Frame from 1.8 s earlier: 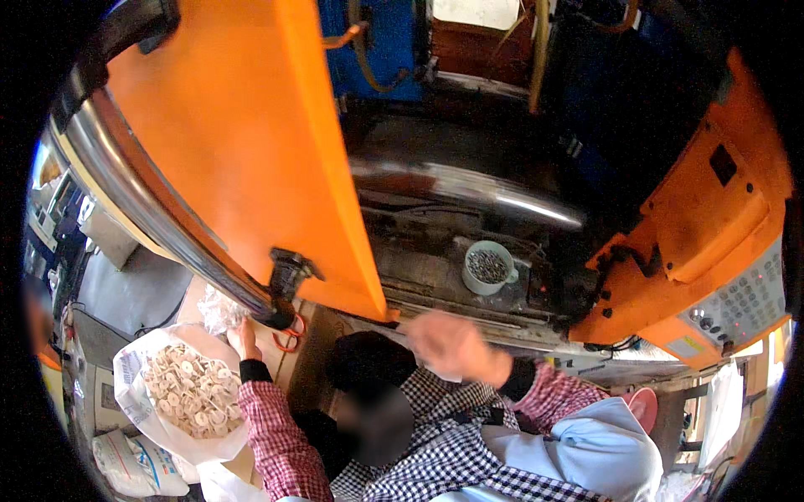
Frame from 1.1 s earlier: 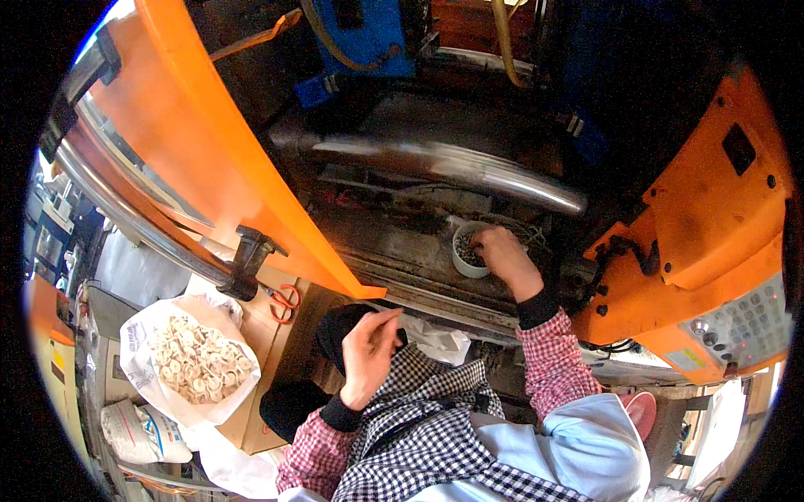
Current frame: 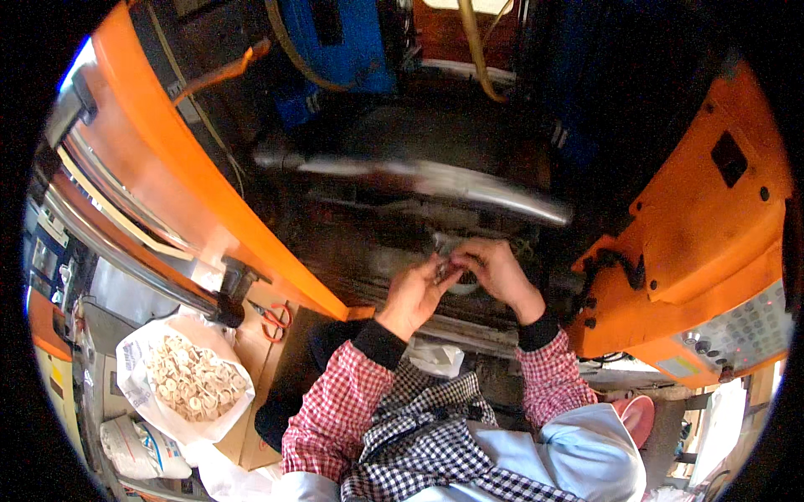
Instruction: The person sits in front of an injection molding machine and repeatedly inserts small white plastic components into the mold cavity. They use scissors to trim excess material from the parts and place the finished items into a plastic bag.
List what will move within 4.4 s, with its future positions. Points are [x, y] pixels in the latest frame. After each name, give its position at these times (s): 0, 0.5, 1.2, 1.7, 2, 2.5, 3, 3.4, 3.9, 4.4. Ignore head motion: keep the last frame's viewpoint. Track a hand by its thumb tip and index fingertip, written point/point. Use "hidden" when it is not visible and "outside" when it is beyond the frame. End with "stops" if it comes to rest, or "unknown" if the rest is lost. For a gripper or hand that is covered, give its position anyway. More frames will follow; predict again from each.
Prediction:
handful of small metal pins: [445, 267] [444, 276] [424, 271] [384, 262] [390, 259] [381, 268] [380, 267] [380, 266] [366, 244] [375, 242]
left hand: [434, 256]/[445, 256] [440, 257]/[446, 255] [417, 262]/[421, 263] [378, 247]/[391, 242] [382, 250]/[398, 240] [377, 258]/[393, 247] [372, 258]/[387, 247] [374, 258]/[387, 246] [356, 219]/[371, 223] [367, 220]/[379, 220]
right hand: [461, 261]/[456, 253] [457, 263]/[455, 249] [446, 265]/[448, 250] [419, 212]/[416, 204] [420, 64]/[425, 68] [413, 44]/[419, 47] [415, 43]/[421, 46] [413, 53]/[417, 49] [357, 122]/[360, 116] [384, 224]/[381, 213]

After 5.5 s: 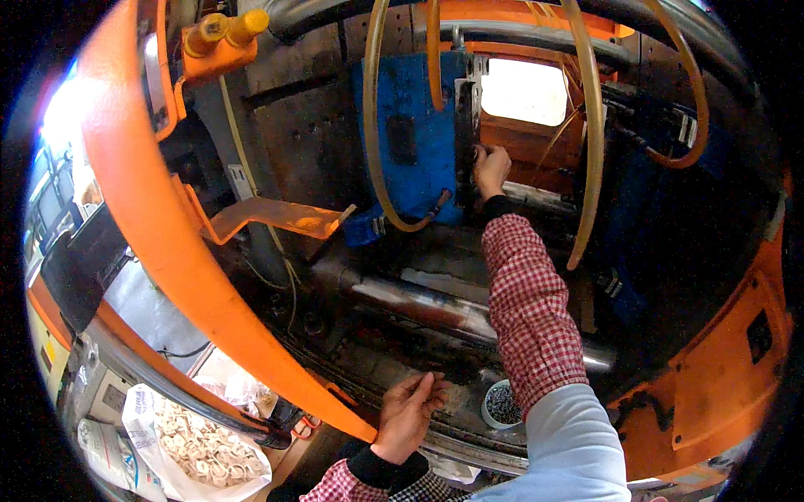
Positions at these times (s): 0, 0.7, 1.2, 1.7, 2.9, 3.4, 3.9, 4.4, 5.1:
handful of small metal pins: [431, 393] [440, 388] [427, 379] [422, 379] [427, 401] [416, 381] hidden hidden hidden
left hand: [427, 376]/[438, 375] [438, 368]/[448, 367] [418, 356]/[433, 369] [416, 349]/[430, 359] [422, 378]/[435, 377] [406, 363]/[426, 374] [439, 409]/[443, 394] [249, 399]/[199, 377] [250, 404]/[219, 381]
right hand: [482, 145]/[484, 145] [493, 156]/[494, 144] [437, 366]/[437, 353] [441, 326]/[439, 321] [478, 134]/[479, 120] [429, 303]/[432, 300] [456, 282]/[453, 277] [487, 102]/[491, 103] [481, 109]/[479, 100]

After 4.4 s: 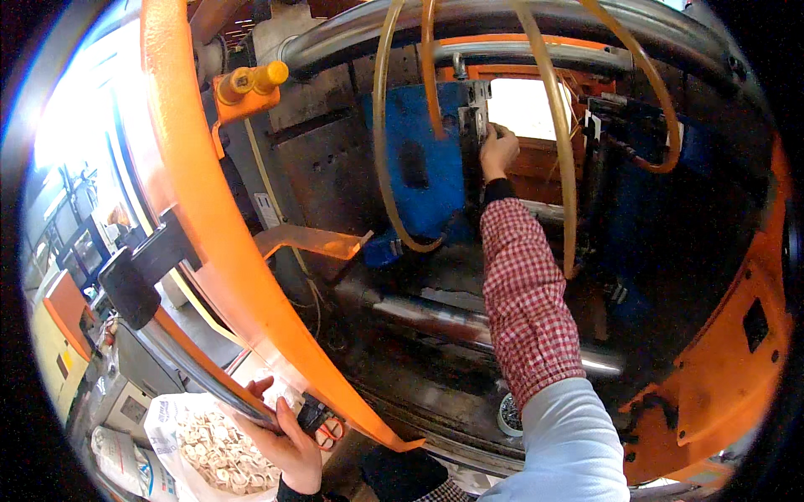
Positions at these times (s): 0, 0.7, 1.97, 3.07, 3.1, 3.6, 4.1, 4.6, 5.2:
orange sliding safety door: [207, 270] [207, 270] [207, 270] [269, 296] [282, 298] [450, 347] [518, 446] [298, 410] [298, 410]
left hand: [277, 403]/[231, 382] [278, 407]/[249, 386] [277, 402]/[257, 386] [332, 404]/[334, 413] [341, 408]/[342, 417] [532, 493]/[512, 485] outside/[657, 490] outside/[663, 501] outside
right hand: [491, 125]/[495, 127] [485, 133]/[484, 124] [493, 190]/[488, 175] unknown

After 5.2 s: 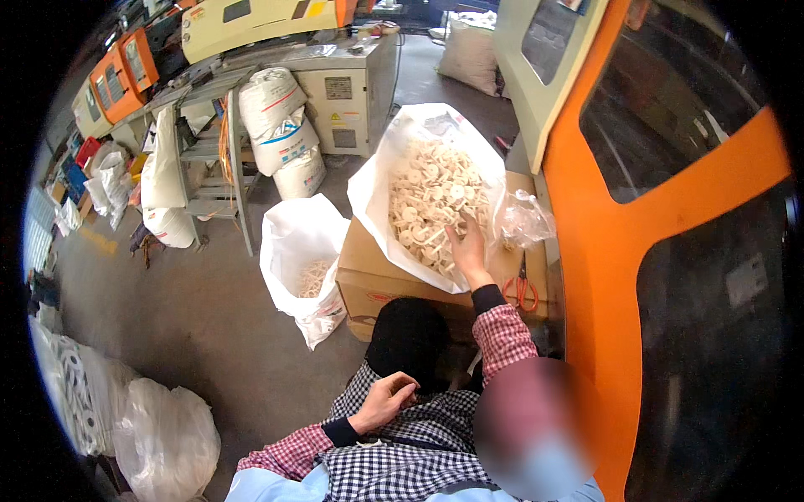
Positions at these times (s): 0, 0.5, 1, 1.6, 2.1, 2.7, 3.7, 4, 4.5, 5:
white plastic runner with molded wheels: [455, 226] [423, 263] [386, 287] [395, 285] [401, 274] [407, 239] [372, 289] [381, 295] [360, 285] [390, 305]
white plastic wheel with stem: hidden [443, 317] [428, 323] hidden hidden hidden hidden hidden hidden hidden
white plastic wheel with stem: hidden [430, 284] [401, 303] [402, 304] [427, 306] hidden hidden hidden hidden hidden
white plastic wheel with stem: hidden [397, 212] [348, 258] [375, 249] [370, 241] [388, 204] [426, 301] [429, 304] [405, 237] hidden
white plastic wheel with stem: hidden [414, 245] [370, 276] [386, 270] [391, 262] [405, 234] [396, 300] [402, 307] [377, 301] [417, 337]
left hand: [414, 387]/[418, 387] [402, 284]/[415, 283] [395, 306]/[399, 308] [394, 295]/[402, 304] [405, 286]/[415, 294] [407, 263]/[407, 260] [384, 302]/[387, 309] [391, 304]/[394, 311] [369, 296]/[374, 303] [386, 313]/[391, 315]
right hand: [455, 228]/[465, 218] [456, 247]/[452, 244] [434, 320]/[433, 309] [418, 313]/[402, 305] [428, 297]/[420, 286] [447, 216]/[451, 197] [431, 297]/[422, 288] [431, 310]/[430, 306] [415, 230]/[418, 216] [415, 323]/[410, 326]

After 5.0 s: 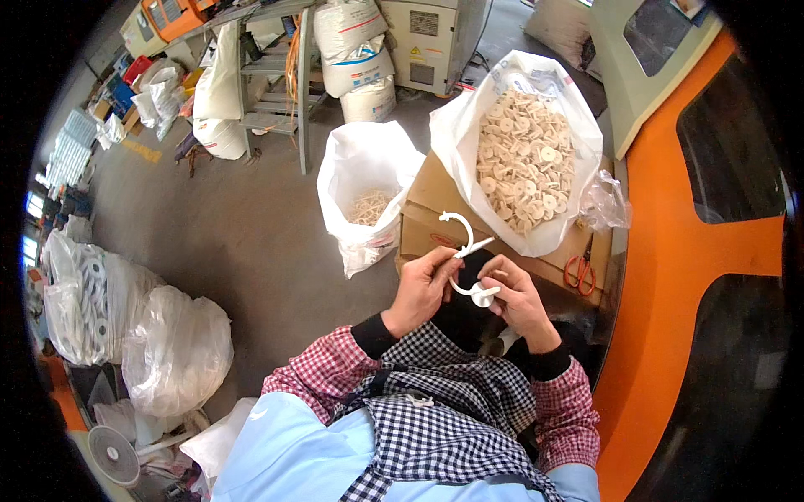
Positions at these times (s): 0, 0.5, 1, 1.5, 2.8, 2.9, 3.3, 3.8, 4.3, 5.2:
orange sliding safety door: [710, 351] [710, 351] [710, 351] [710, 351] hidden hidden [767, 361] [764, 274] hidden hidden
white plastic runner with molded wheels: [462, 254] [441, 261] [358, 170] hidden hidden hidden hidden hidden hidden hidden
white plastic wheel with stem: [482, 295] [469, 277] hidden hidden hidden hidden hidden hidden hidden hidden
handful of small metal pins: hidden hidden hidden hidden hidden hidden hidden hidden [610, 454] [618, 435]
left hand: [456, 261]/[460, 265] [435, 280]/[437, 267] [352, 191]/[352, 181] [464, 254]/[475, 240] outside outside/[636, 498] [688, 389]/[707, 374] [702, 305]/[716, 287] [637, 439]/[636, 434] [642, 423]/[627, 439]
right hand: [485, 280]/[478, 281] [471, 264]/[469, 288] [546, 158]/[538, 177] [591, 368]/[594, 362] [537, 411]/[544, 405] [533, 404]/[540, 397] [601, 461]/[605, 456] [602, 453]/[612, 443] [605, 458]/[613, 453] [603, 451]/[609, 445]

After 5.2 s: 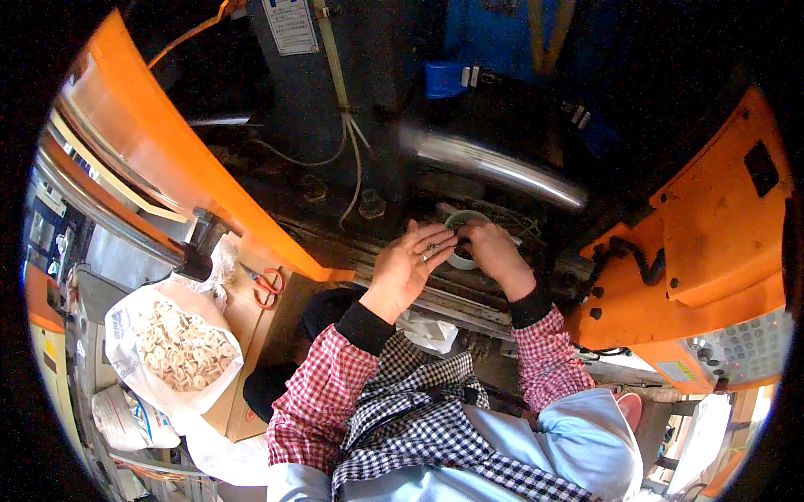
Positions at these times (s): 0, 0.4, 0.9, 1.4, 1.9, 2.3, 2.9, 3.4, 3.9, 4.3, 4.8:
white plastic runner with molded wheels: hidden hidden hidden hidden hidden hidden outside outside outside hidden [239, 309]
handful of small metal pins: [427, 251] [425, 262] [377, 318] [304, 369] [306, 373] [308, 371] [301, 374] [289, 361] [299, 364] [305, 372] [306, 398]
left hand: [411, 221]/[442, 228] [423, 244]/[437, 240] [382, 318]/[387, 331] [300, 365]/[306, 369] [301, 368]/[308, 368] [302, 365]/[307, 367] [295, 362]/[302, 367] [287, 351]/[294, 350] [299, 357]/[306, 357] [308, 363]/[316, 367] [305, 388]/[313, 392]
right hand: [469, 245]/[463, 235] [476, 239]/[475, 228] [384, 321]/[373, 307] [306, 370]/[299, 360] [308, 373]/[306, 369] [308, 372]/[309, 369] [355, 282]/[349, 264] outside outside [503, 4]/[498, 6] [291, 277]/[287, 266]

